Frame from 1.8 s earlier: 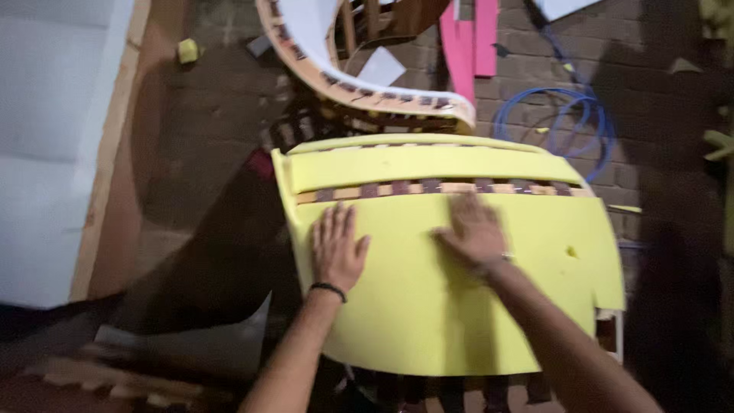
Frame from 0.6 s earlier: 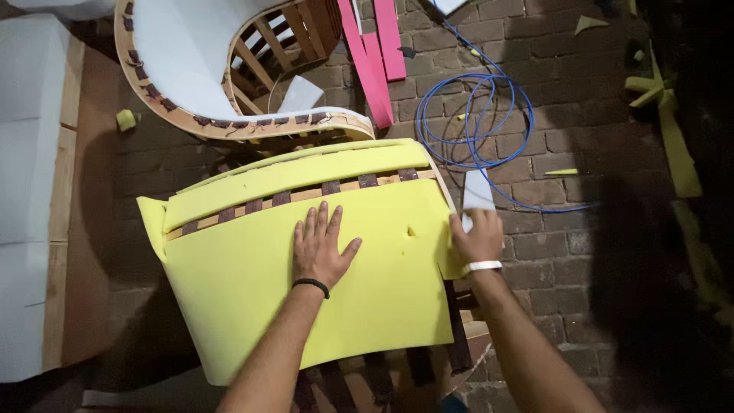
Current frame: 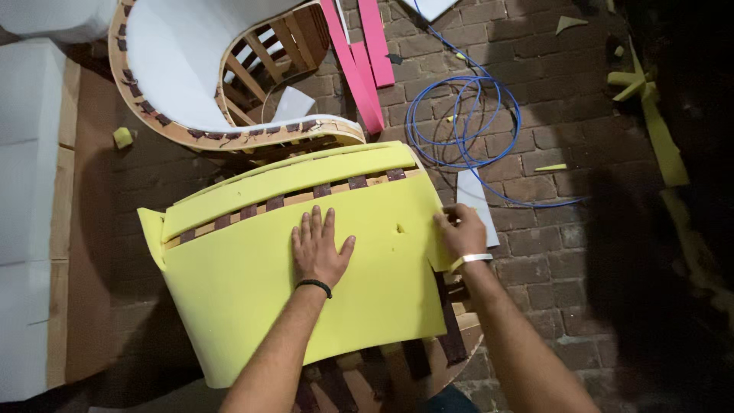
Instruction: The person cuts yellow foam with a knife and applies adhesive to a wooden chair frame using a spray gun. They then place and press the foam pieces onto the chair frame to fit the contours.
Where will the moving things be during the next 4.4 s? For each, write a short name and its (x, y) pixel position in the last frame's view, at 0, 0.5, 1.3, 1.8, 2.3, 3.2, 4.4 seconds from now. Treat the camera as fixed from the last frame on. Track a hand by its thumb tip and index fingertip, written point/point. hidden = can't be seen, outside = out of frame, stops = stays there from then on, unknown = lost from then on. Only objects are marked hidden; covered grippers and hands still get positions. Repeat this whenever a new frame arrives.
large yellow foam sheet: (315, 285) (314, 287) (332, 249) stops
left hand: (351, 237)/(328, 209) (351, 236)/(329, 207) (506, 281)/(494, 247) (627, 270)/(608, 246) outside (713, 290)/(680, 280) (610, 301)/(585, 291)
right hand: (435, 217)/(444, 210) (443, 226)/(450, 214) (664, 389)/(681, 382) outside outside outside (719, 248)/(712, 256)

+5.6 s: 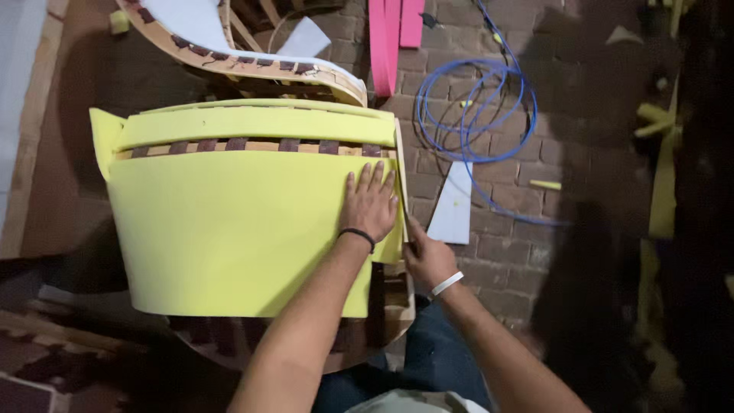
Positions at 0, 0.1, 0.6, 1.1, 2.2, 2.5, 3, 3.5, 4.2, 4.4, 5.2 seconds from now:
large yellow foam sheet: (247, 241) (247, 241) (247, 241) (247, 241) (247, 241) (247, 241) (247, 241) (248, 253) (250, 256) (252, 256) (292, 259)
long flat-bladed knife: (404, 195) (401, 195) (415, 251) (394, 159) (272, 190) (150, 258) (62, 252) (54, 234) (72, 241) (97, 253) (126, 230)
left hand: (394, 198)/(389, 172) (394, 193)/(391, 167) (396, 194)/(392, 167) (387, 193)/(381, 167) (245, 236)/(220, 205) (174, 241)/(151, 212) (116, 200)/(113, 171) (131, 200)/(128, 191) (128, 198)/(123, 193) (124, 206)/(117, 200) (182, 245)/(160, 234)
right hand: (404, 248)/(407, 213) (408, 260)/(412, 224) (428, 315)/(431, 276) (401, 204)/(413, 208) (315, 234)/(316, 227) (217, 291)/(223, 272) (143, 298)/(160, 271) (142, 282)/(139, 250) (151, 289)/(157, 259) (173, 311)/(178, 280) (210, 219)/(209, 218)

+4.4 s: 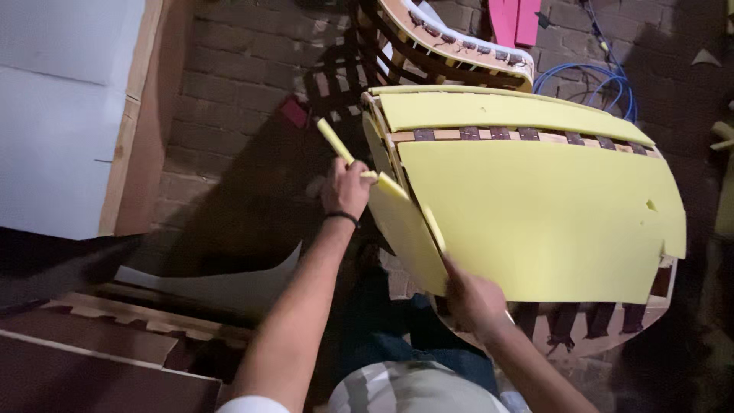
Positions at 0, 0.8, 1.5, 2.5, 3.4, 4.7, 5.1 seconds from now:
large yellow foam sheet: (528, 232) (527, 236) (525, 289) stops
long flat-bladed knife: (424, 224) (484, 195) (470, 189) (612, 202) (665, 232) (608, 194) (622, 194)
left hand: (373, 179)/(363, 172) (433, 221)/(387, 210) (475, 225)/(445, 203) (543, 224)/(528, 197) (573, 285)/(589, 265) (535, 191)/(524, 174) (564, 194)/(553, 173)
right hand: (453, 286)/(445, 255) (544, 192)/(529, 192) (534, 186)/(519, 186) (665, 207)/(657, 201) (662, 245)/(657, 243) (654, 193)/(647, 187) (677, 191)/(660, 190)

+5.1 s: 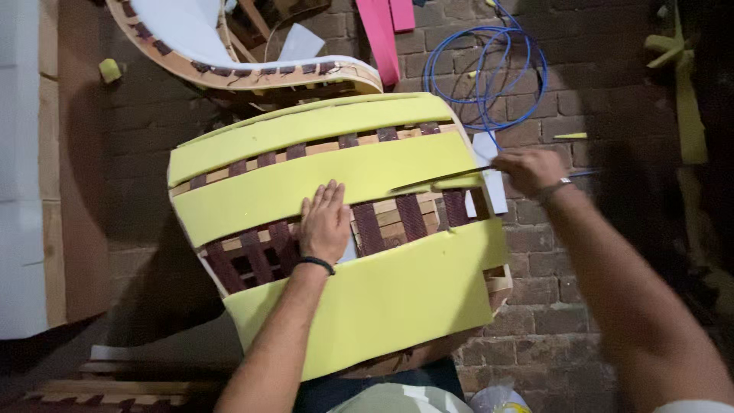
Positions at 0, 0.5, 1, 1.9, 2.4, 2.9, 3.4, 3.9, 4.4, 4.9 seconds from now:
large yellow foam sheet: (373, 298) (373, 298) (373, 298) (362, 297) (366, 312) (395, 346) outside (651, 381) outside outside
long flat-bladed knife: (450, 177) (555, 169) (460, 192) (553, 246) (449, 245) (497, 333) outside outside outside outside
left hand: (347, 205)/(341, 183) (363, 208)/(344, 185) (413, 195)/(414, 194) (212, 285)/(199, 285) (249, 341)/(240, 325) (287, 395)/(277, 371) (377, 403)/(375, 383) (606, 374)/(583, 352) outside outside
right hand: (502, 159)/(488, 161) (598, 175)/(593, 163) (474, 193)/(483, 183) (520, 256)/(524, 251) (446, 296)/(475, 283) (480, 367)/(486, 359) outside outside outside outside

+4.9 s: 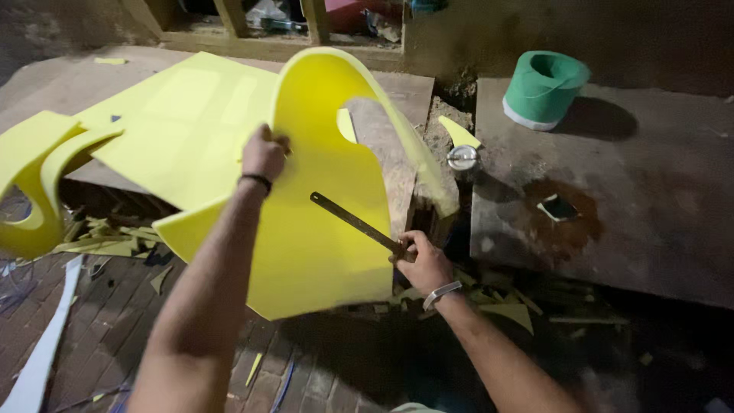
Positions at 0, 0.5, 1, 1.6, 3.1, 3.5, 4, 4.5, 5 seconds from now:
large yellow foam sheet: (321, 201) (316, 181) (309, 193) (309, 193) hidden hidden hidden hidden hidden
long flat-bladed knife: (359, 225) (351, 203) (351, 203) (351, 203) hidden hidden hidden hidden hidden
metal spray gun with canister: (462, 164) (462, 164) (460, 183) (476, 160) outside outside outside hidden hidden
left hand: (281, 139)/(277, 144) (303, 128)/(287, 112) (350, 240)/(338, 226) (360, 283)/(350, 276) outside outside outside outside outside
right hand: (395, 260)/(406, 237) (396, 221)/(400, 205) (446, 210)/(458, 197) (466, 184)/(470, 170) outside outside outside outside outside

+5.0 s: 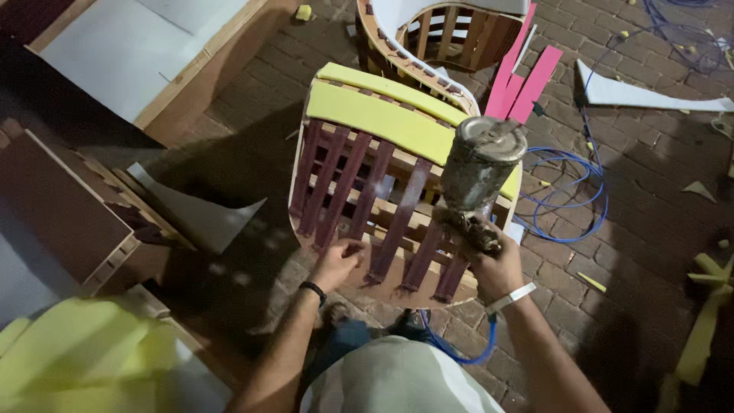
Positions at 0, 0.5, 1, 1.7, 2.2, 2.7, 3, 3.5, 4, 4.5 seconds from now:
metal spray gun with canister: (479, 176) (467, 184) (400, 186) (394, 176) (370, 166) (380, 164) (380, 166) (429, 218) (535, 349) outside
left hand: (364, 253)/(365, 247) (321, 229)/(324, 223) (297, 218)/(304, 214) (295, 217)/(301, 215) (293, 217)/(299, 216) (294, 220)/(300, 218) (294, 219)/(302, 216) (306, 225)/(312, 221) (351, 263)/(355, 260) (462, 350)/(462, 340)
right hand: (458, 242)/(465, 216) (424, 247)/(435, 233) (359, 245)/(380, 222) (351, 242)/(376, 222) (332, 232)/(359, 205) (339, 228)/(369, 202) (340, 235)/(357, 210) (371, 268)/(393, 253) (443, 359)/(462, 350) outside

